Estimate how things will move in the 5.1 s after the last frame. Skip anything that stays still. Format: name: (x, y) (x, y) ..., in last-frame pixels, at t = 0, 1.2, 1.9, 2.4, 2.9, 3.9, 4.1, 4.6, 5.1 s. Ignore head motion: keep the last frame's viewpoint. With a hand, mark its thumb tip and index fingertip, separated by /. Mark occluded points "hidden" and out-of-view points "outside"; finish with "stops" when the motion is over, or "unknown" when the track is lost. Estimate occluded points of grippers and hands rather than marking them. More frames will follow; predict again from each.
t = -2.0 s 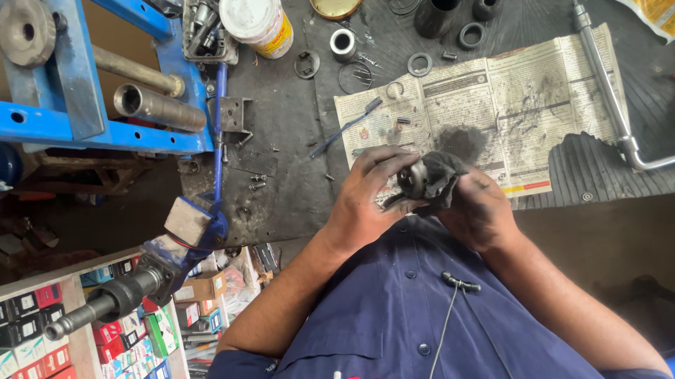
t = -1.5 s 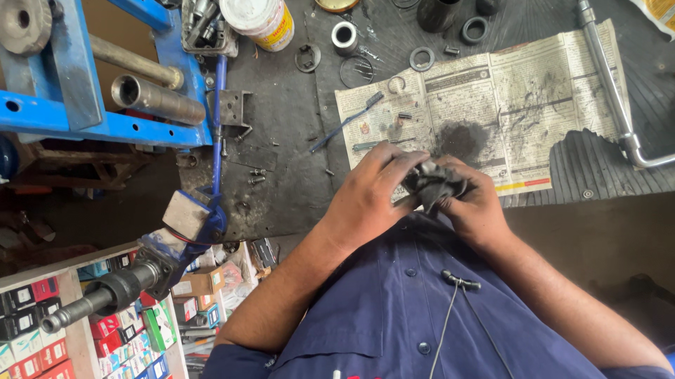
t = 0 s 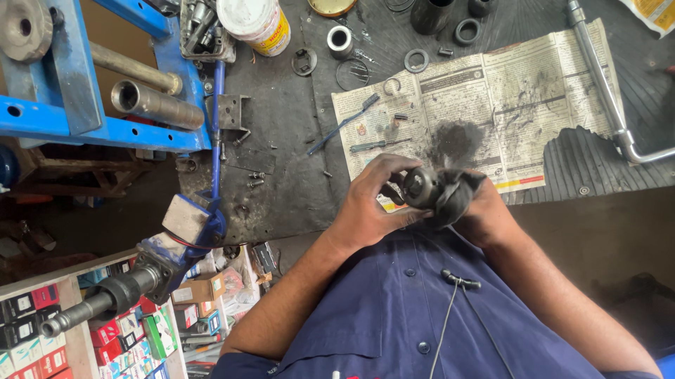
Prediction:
round metal sleeve cup: (420, 187) (422, 172) (425, 176) (420, 176) (416, 175) (423, 185) (413, 186) (353, 196) (303, 236)
dark greasy rag: (456, 197) (448, 178) (435, 183) (430, 197) (431, 198) (447, 184) (438, 184) (399, 162) (323, 148)
left hand: (429, 216)/(417, 164) (398, 184)/(392, 179) (397, 187)/(398, 172) (422, 218)/(423, 172) (412, 196)/(416, 171) (381, 191)/(378, 173) (378, 200)/(371, 172) (370, 219)/(353, 174) (322, 264)/(296, 215)
right hand: (436, 201)/(429, 182) (445, 186)/(435, 170) (448, 192)/(428, 174) (432, 204)/(424, 178) (438, 212)/(423, 182) (443, 199)/(434, 180) (433, 191)/(425, 179) (410, 163)/(409, 141) (337, 210)/(335, 202)

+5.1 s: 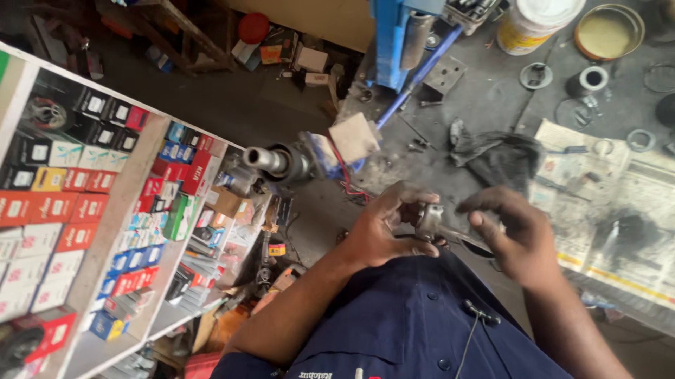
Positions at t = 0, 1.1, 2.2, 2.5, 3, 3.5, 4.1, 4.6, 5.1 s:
round metal sleeve cup: (429, 220) (434, 219) (509, 228) (508, 231) (504, 231) (505, 230) (504, 236) (481, 232) (487, 238)
dark greasy rag: (498, 158) (480, 150) (520, 245) (518, 252) (510, 247) (521, 240) (516, 245) (551, 238) (533, 243)
left hand: (433, 255)/(434, 199) (431, 247)/(444, 200) (500, 252)/(523, 207) (500, 255)/(527, 218) (500, 252)/(516, 209) (503, 256)/(513, 208) (485, 258)/(513, 218) (463, 247)/(489, 207) (476, 257)/(499, 219)
right hand: (470, 217)/(466, 209) (488, 166)/(502, 158) (556, 227)/(526, 217) (508, 249)/(523, 222) (523, 242)/(528, 227) (510, 254)/(518, 219) (505, 245)/(517, 235) (597, 230)/(562, 210) (504, 256)/(506, 238)

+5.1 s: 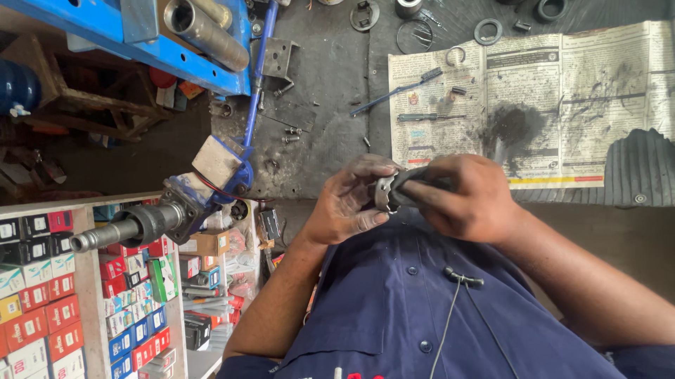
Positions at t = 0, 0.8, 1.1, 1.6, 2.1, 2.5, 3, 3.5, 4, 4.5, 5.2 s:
round metal sleeve cup: (386, 195) (399, 184) (397, 179) (359, 171) (332, 185) (301, 234) (229, 258) (208, 214) (213, 215) (205, 215) (205, 206)
dark greasy rag: (420, 184) (432, 205) (417, 194) (444, 170) (368, 116) (353, 118) stops
left hand: (385, 217)/(389, 172) (399, 207)/(398, 163) (399, 202)/(396, 156) (354, 191)/(356, 146) (323, 208)/(322, 158) (296, 261)/(238, 218) (208, 290)/(143, 242) (201, 240)/(145, 186) (205, 239)/(161, 178) (199, 238)/(160, 176) (179, 207)/(178, 177)
right hand: (421, 201)/(407, 186) (434, 184)/(413, 180) (421, 206)/(411, 191) (460, 151)/(438, 143) (385, 166)/(381, 138) (336, 240)/(334, 220) (273, 262)/(275, 240) (232, 236)/(234, 190) (228, 237)/(239, 194) (220, 237)/(216, 192) (224, 216)/(234, 193)

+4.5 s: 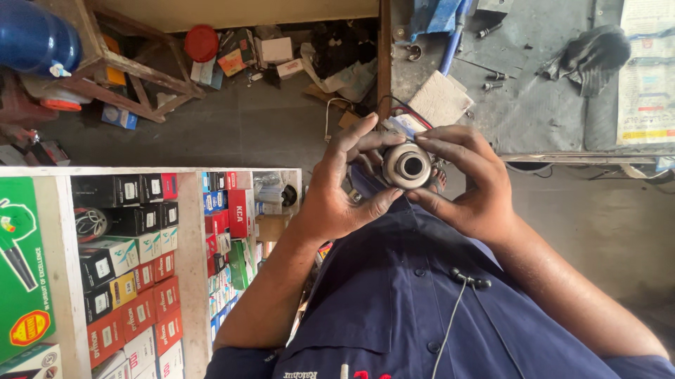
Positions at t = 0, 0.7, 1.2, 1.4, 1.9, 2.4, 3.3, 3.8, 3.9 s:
left hand: (398, 193)/(370, 117) (390, 154)/(392, 119) (396, 139)/(390, 113) (394, 141)/(386, 115) (411, 191)/(395, 133) (411, 193)/(397, 133) (413, 196)/(394, 144) stops
right hand: (408, 195)/(422, 141) (429, 168)/(438, 143) (414, 187)/(444, 134) (410, 189)/(419, 146) (408, 191)/(428, 133) (409, 188)/(428, 143) (422, 196)/(419, 146) (428, 196)/(412, 145) (429, 198)/(413, 147)

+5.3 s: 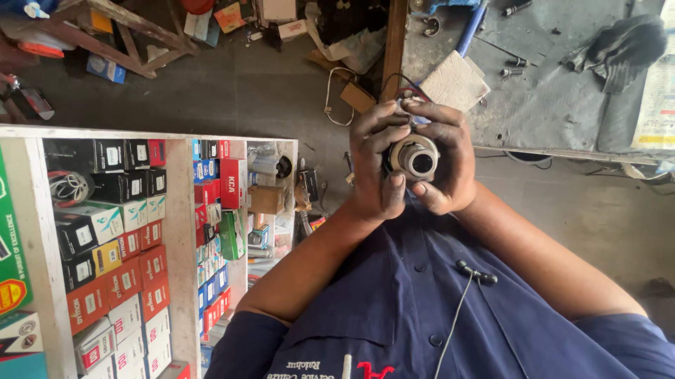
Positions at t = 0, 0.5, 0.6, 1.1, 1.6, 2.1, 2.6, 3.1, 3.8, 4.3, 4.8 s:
left hand: (403, 174)/(401, 126) (414, 173)/(398, 123) (414, 171)/(399, 122) (401, 168)/(383, 116) (386, 167)/(364, 118) (464, 268)/(470, 244) (593, 183)/(582, 170) outside outside outside outside
right hand: (412, 184)/(423, 126) (420, 174)/(425, 130) (417, 173)/(424, 128) (425, 174)/(435, 136) (424, 190)/(451, 127) (505, 212)/(464, 157) outside outside outside outside outside

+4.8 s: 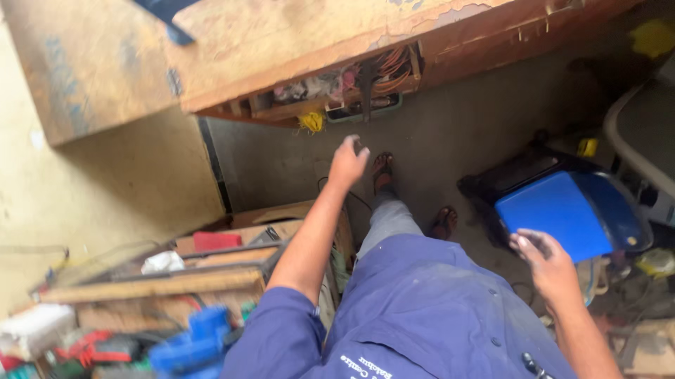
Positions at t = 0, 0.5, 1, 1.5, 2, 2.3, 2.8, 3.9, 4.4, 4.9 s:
white cloth: hidden hidden hidden hidden (303, 111) (368, 170) (476, 304) outside outside outside
left hand: (378, 135)/(363, 118) (351, 72)/(338, 54) (341, 74)/(327, 59) (294, 61)/(285, 59) (291, 88)/(310, 78) (365, 140)/(391, 180) (444, 256)/(443, 240) outside outside outside
right hand: (512, 223)/(508, 216) (474, 275)/(474, 269) (462, 281)/(463, 276) (450, 258)/(453, 250) (443, 254)/(440, 246) (437, 243)/(432, 232) (500, 324)/(519, 323) outside outside outside

